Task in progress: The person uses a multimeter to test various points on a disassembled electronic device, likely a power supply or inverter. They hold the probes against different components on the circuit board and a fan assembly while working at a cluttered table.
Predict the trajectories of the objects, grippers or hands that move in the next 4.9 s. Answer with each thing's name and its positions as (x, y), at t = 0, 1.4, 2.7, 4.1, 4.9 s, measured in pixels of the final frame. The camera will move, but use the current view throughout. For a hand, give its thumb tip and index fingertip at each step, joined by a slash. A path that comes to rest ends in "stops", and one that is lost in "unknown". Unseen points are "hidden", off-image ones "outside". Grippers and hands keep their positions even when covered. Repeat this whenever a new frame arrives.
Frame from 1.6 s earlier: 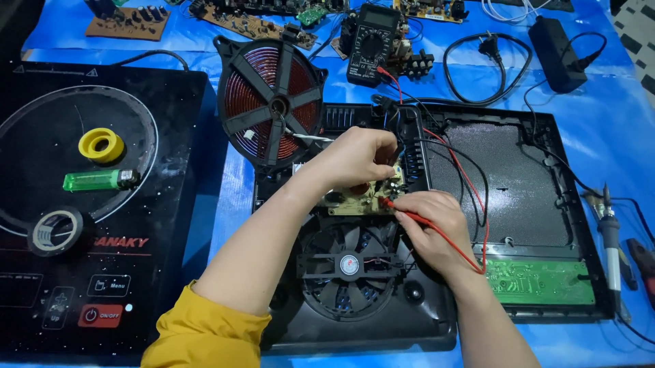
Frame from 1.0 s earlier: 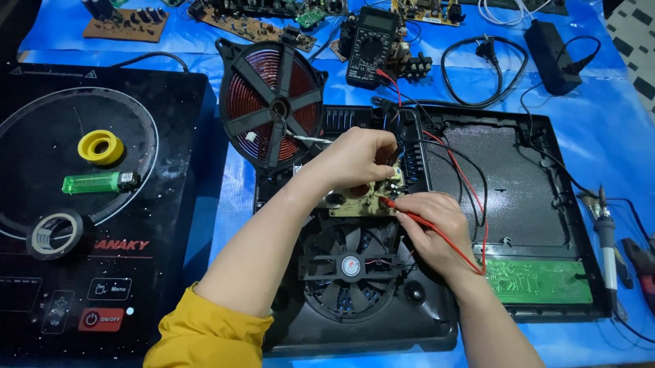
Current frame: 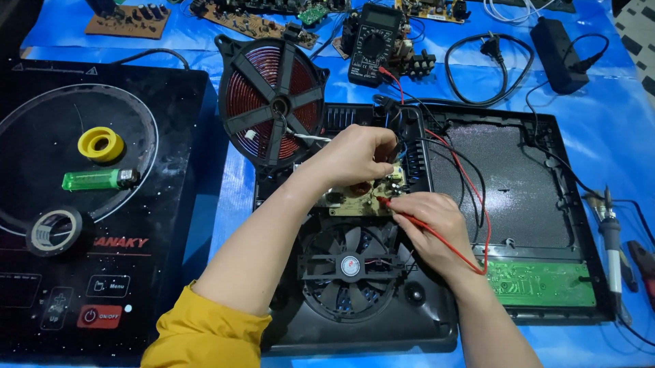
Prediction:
left hand: (389, 168)/(392, 157) (391, 170)/(391, 159) (392, 174)/(395, 162) (393, 186)/(392, 173) (393, 187)/(390, 173)

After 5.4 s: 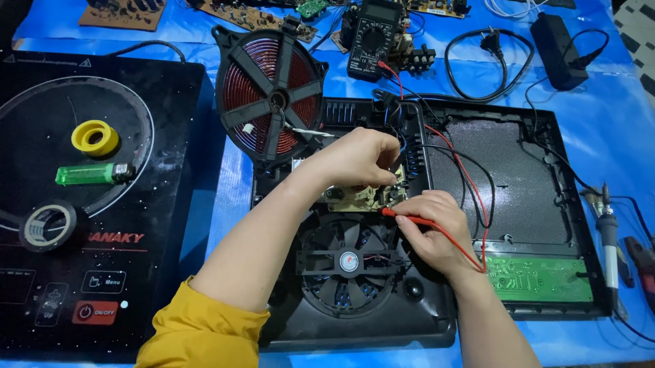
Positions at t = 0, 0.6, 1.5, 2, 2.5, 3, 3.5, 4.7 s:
red multimeter probe: (406, 217) (413, 212) (413, 214) (412, 215) (411, 218) (417, 213) (426, 210) (423, 211)
right hand: (396, 215)/(395, 211) (404, 208)/(401, 206) (402, 209)/(399, 205) (402, 210)/(400, 208) (403, 211)/(401, 212) (409, 206)/(406, 206) (425, 204)/(420, 205) (421, 203)/(416, 205)

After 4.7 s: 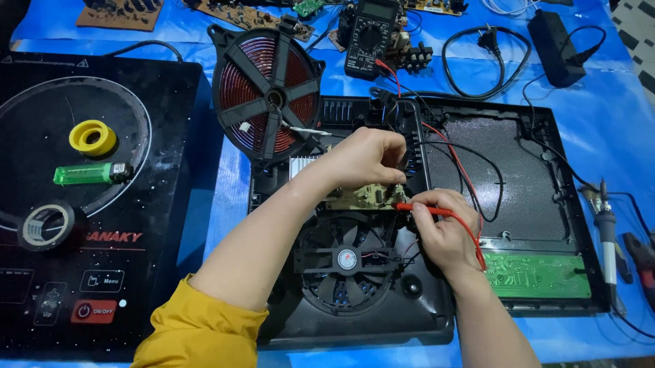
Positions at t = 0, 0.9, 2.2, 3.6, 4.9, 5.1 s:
red multimeter probe: (421, 209) (421, 206) (426, 206) (428, 207) (400, 208) (400, 208)
right hand: (418, 201)/(414, 203) (416, 199)/(412, 201) (421, 199)/(416, 201) (423, 200)/(417, 202) (400, 210)/(395, 205) (400, 210)/(395, 205)

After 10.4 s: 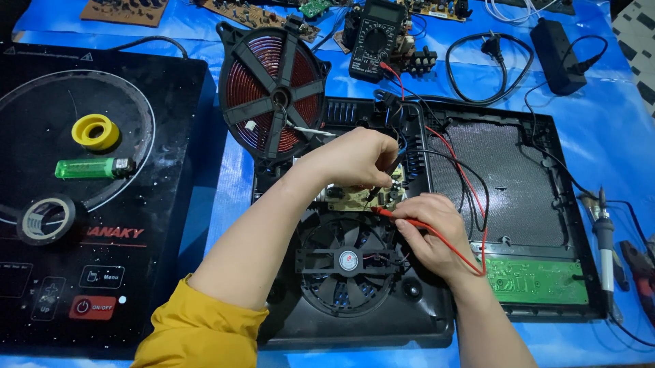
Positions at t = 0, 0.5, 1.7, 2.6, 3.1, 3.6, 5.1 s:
red multimeter probe: (400, 217) (400, 217) (451, 207) (475, 225) (625, 263) (526, 278) (515, 287)
black multimeter probe: (378, 186) (378, 186) (397, 166) (452, 201) (507, 193) (476, 224) (537, 231)
left hand: (389, 186)/(386, 172) (388, 187)/(385, 174) (400, 168)/(400, 158) (459, 201)/(463, 180) (511, 187)/(501, 189) (487, 222)/(484, 217) (522, 246)/(519, 232)
right hand: (396, 219)/(392, 213) (396, 219)/(393, 214) (474, 202)/(461, 208) (475, 216)/(470, 224) (617, 259)/(600, 256) (553, 273)/(535, 278) (516, 275)/(520, 284)

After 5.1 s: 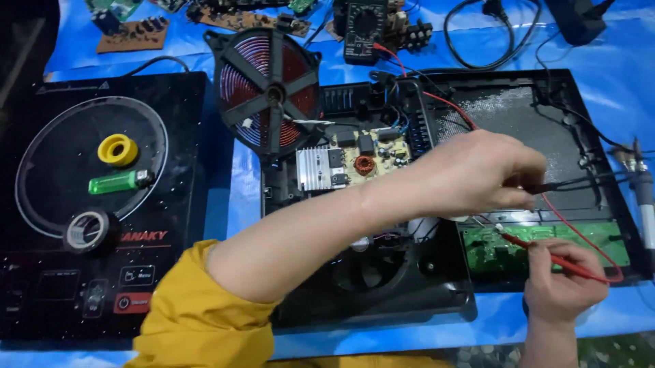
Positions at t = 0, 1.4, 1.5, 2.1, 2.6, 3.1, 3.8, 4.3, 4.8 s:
red multimeter probe: (542, 254) (529, 253) (528, 251) (520, 252) (517, 250) (519, 250) (521, 251) stops
black multimeter probe: (548, 187) (508, 201) (506, 200) (499, 205) (497, 200) (498, 198) (500, 198) stops
left hand: (532, 204)/(529, 191) (517, 200)/(510, 192) (516, 199)/(509, 192) (506, 202)/(502, 195) (503, 201)/(498, 193) (504, 198)/(498, 191) (509, 197)/(500, 191) (512, 196)/(503, 189) (514, 200)/(503, 190)
right hand: (542, 240)/(547, 249) (540, 242)/(536, 250) (534, 241)/(532, 251) (517, 241)/(519, 251) (516, 241)/(518, 249) (520, 239)/(518, 250) (527, 238)/(523, 251) stops

